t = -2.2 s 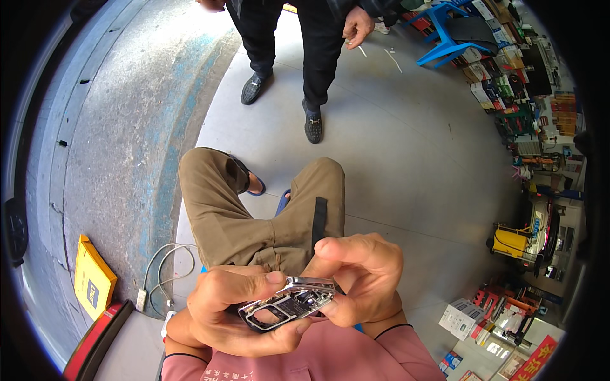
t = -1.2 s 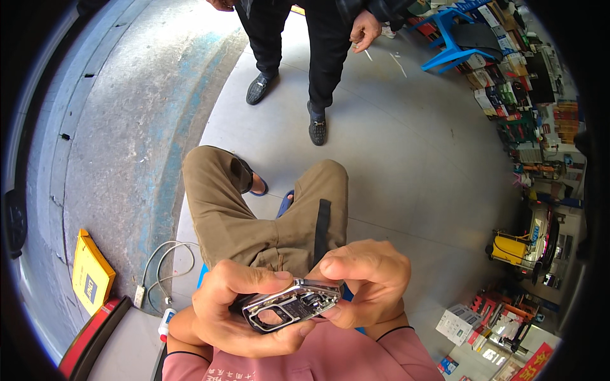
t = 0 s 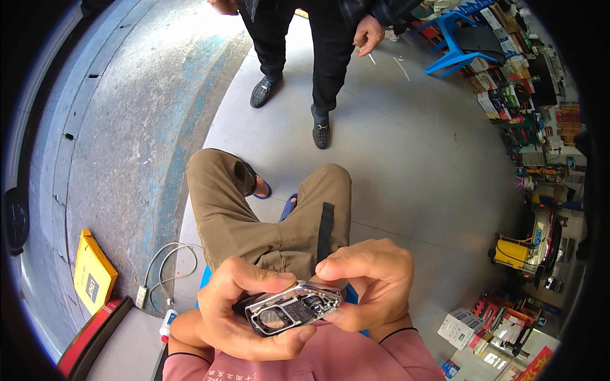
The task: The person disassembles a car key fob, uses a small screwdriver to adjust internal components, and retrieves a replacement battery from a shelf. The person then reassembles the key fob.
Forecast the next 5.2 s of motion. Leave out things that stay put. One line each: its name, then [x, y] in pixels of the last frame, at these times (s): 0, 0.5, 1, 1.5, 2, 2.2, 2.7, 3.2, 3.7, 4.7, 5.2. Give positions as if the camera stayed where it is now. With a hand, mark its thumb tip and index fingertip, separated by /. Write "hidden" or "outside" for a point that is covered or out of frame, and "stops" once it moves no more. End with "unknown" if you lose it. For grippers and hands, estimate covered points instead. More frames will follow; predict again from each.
open black and chrome car key fob: [294, 308] [297, 306] [295, 306] [290, 306] [293, 310] [293, 310] [295, 319] [295, 326] [280, 320] [290, 305] [290, 306]
metal emergency key blade: [319, 287] [325, 286] [323, 284] [320, 282] [324, 286] [327, 287] [326, 298] [332, 309] [370, 287] [323, 258] [332, 284]
left hand: [309, 327]/[280, 284] [310, 328]/[288, 282] [308, 321]/[288, 282] [305, 325]/[295, 274] [304, 327]/[302, 278] [306, 325]/[302, 277] [304, 333]/[305, 293] [298, 338]/[302, 302] [288, 333]/[284, 295] [286, 297]/[284, 285] [287, 301]/[286, 288]
right hand: [325, 305]/[316, 268] [351, 300]/[325, 284] [342, 287]/[349, 286] [338, 282]/[344, 283] [337, 289]/[343, 285] [331, 294]/[341, 289] [332, 309]/[352, 298] [342, 314]/[356, 302] [406, 273]/[401, 277] [331, 260]/[330, 253] [330, 285]/[323, 270]

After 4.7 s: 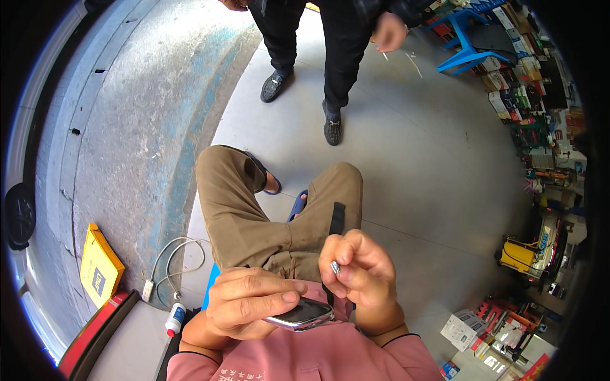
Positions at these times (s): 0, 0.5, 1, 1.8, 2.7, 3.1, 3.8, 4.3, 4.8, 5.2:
open black and chrome car key fob: [300, 314] [301, 315] [299, 321] [303, 324] [300, 325] [293, 320] [284, 314] [298, 314] [312, 308] [328, 308]
metal emergency key blade: [335, 268] [344, 296] [345, 304] [350, 309] [366, 301] [351, 272] [326, 292] [334, 301] [357, 303] [356, 318]
black key fob back cover: hidden hidden hidden hidden hidden [245, 313] [250, 305] [254, 299] [264, 305] [279, 305]
left hand: [297, 305]/[295, 296] [298, 309]/[298, 299] [297, 310]/[297, 303] [300, 316]/[299, 307] [302, 328]/[295, 305] [292, 338]/[295, 296] [301, 340]/[303, 292] [307, 352]/[313, 286] [308, 349]/[324, 262] [314, 339]/[343, 253]
right hand: [343, 270]/[343, 263] [342, 296]/[336, 282] [340, 305]/[335, 291] [346, 309]/[342, 296] [384, 303]/[388, 296] [354, 304]/[353, 292] [338, 322]/[332, 303] [337, 342]/[321, 301] [340, 340]/[347, 310] [336, 336]/[352, 326]

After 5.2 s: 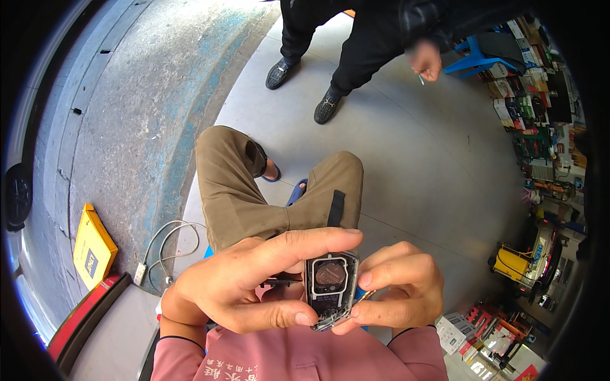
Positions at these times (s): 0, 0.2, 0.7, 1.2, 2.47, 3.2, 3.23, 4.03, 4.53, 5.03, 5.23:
open black and chrome car key fob: [330, 289] [326, 289] [320, 286] [297, 266] [298, 281] [301, 295] [302, 295] [286, 296] [288, 298] stops
metal emergency key blade: [357, 303] [353, 303] [358, 279] [341, 304] [346, 302] [352, 317] [352, 317] [370, 311] [368, 317] [365, 327] [363, 332]
black key fob back cover: [277, 282] [277, 285] [282, 290] [257, 279] [260, 289] hidden hidden hidden hidden hidden hidden
left hand: [313, 323]/[350, 227] [303, 338]/[344, 233] [320, 328]/[333, 240] [326, 292]/[291, 208] [324, 307]/[296, 249] [324, 329]/[304, 269] [325, 329]/[304, 270] [316, 329]/[280, 272] [318, 331]/[260, 271] [313, 329]/[287, 287] [313, 324]/[271, 279]
right hand: [335, 322]/[354, 310] [333, 322]/[356, 303] [341, 317]/[368, 240] [350, 300]/[337, 268] [343, 313]/[351, 294] [338, 330]/[363, 317] [337, 329]/[363, 317] [385, 315]/[383, 306] [376, 323]/[382, 311] [371, 335]/[382, 319] [366, 337]/[380, 322]

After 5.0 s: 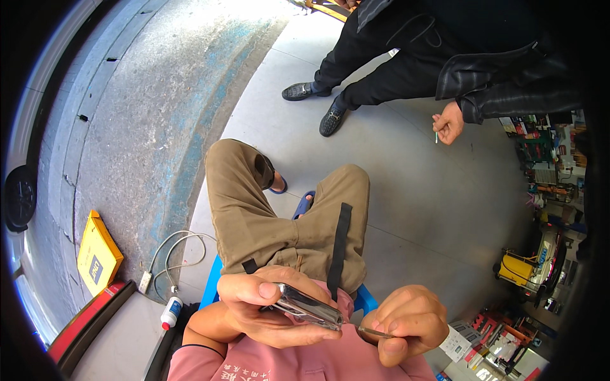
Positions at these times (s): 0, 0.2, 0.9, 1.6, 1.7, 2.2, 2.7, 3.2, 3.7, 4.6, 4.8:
open black and chrome car key fob: [305, 307] [306, 307] [309, 307] [317, 310] [313, 302] [300, 295] [303, 297] [308, 303] [305, 294] [312, 292] [312, 292]
metal emergency key blade: [376, 332] [374, 336] [357, 324] [356, 321] [353, 305] [352, 304] [347, 314] [347, 309] [340, 306] [345, 310] hidden
left hand: [326, 336]/[305, 297] [327, 331]/[291, 290] [339, 333]/[289, 289] [337, 331]/[300, 289] [335, 324]/[298, 282] [322, 315]/[308, 292] [324, 325]/[307, 272] [330, 326]/[320, 291] [329, 309]/[303, 264] [323, 309]/[310, 250] [333, 319]/[312, 251]
right hand: [381, 339]/[391, 324] [376, 341]/[389, 327] [360, 328]/[369, 319] [355, 316]/[362, 309] [354, 310]/[355, 297] [347, 326]/[354, 289] [344, 327]/[346, 295] [343, 326]/[346, 299] [335, 320]/[342, 299] [336, 328]/[346, 317] [338, 323]/[349, 310]

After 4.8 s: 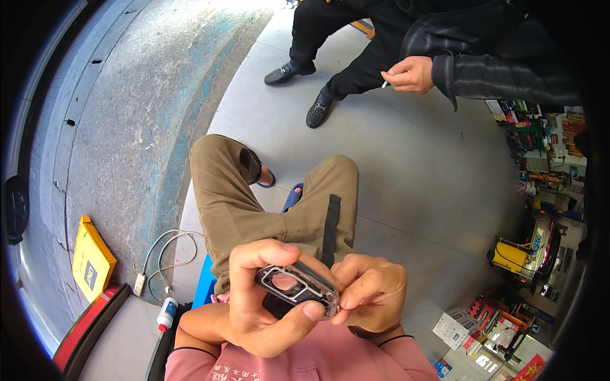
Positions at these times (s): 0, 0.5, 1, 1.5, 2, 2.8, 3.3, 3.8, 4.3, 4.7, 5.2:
open black and chrome car key fob: [297, 290] [301, 301] [302, 308] [305, 311] [307, 317] [301, 315] [300, 313] [310, 328] [313, 324] [320, 322] [306, 316]
black key fob back cover: [275, 306] [268, 318] hidden hidden hidden hidden hidden hidden hidden hidden hidden
left hand: [321, 317]/[292, 247] [321, 323]/[294, 256] [328, 329]/[282, 273] [334, 334]/[281, 276] [340, 328]/[284, 295] [332, 333]/[282, 276] [327, 334]/[278, 271] [326, 339]/[315, 297] [324, 337]/[313, 293] [328, 337]/[314, 298] [323, 343]/[301, 277]
right hand: [327, 321]/[338, 307] [341, 322]/[344, 302] [346, 316]/[338, 303] [347, 316]/[343, 315] [347, 316]/[349, 314] [343, 321]/[341, 314] [340, 324]/[338, 316] [343, 328]/[341, 319] [343, 321]/[344, 313] [346, 321]/[346, 311] [347, 318]/[342, 312]

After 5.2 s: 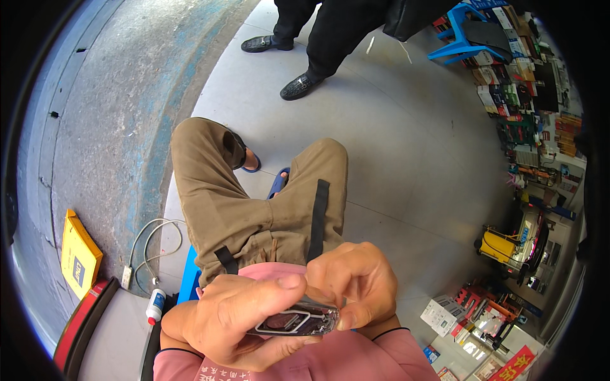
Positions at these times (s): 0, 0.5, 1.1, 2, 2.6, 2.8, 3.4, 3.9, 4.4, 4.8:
open black and chrome car key fob: [297, 319] [291, 306] [309, 315] [302, 270] [328, 277] [336, 281] [334, 273] [416, 150] hidden hidden
black key fob back cover: hidden hidden hidden [255, 299] [264, 311] [269, 314] [270, 282] [527, 263] hidden hidden
left hand: [316, 346]/[291, 281] [320, 326]/[285, 258] [336, 348]/[293, 271] [301, 306]/[253, 258] [331, 323]/[284, 282] [333, 326]/[287, 285] [282, 288]/[292, 259] [400, 114]/[413, 104] unknown
right hand: [342, 319]/[336, 313] [346, 314]/[280, 267] [375, 315]/[255, 290] [366, 250]/[320, 225] [374, 263]/[329, 217] [388, 272]/[341, 222] [379, 255]/[329, 216] [469, 154]/[458, 97] [565, 189]/[561, 179] unknown

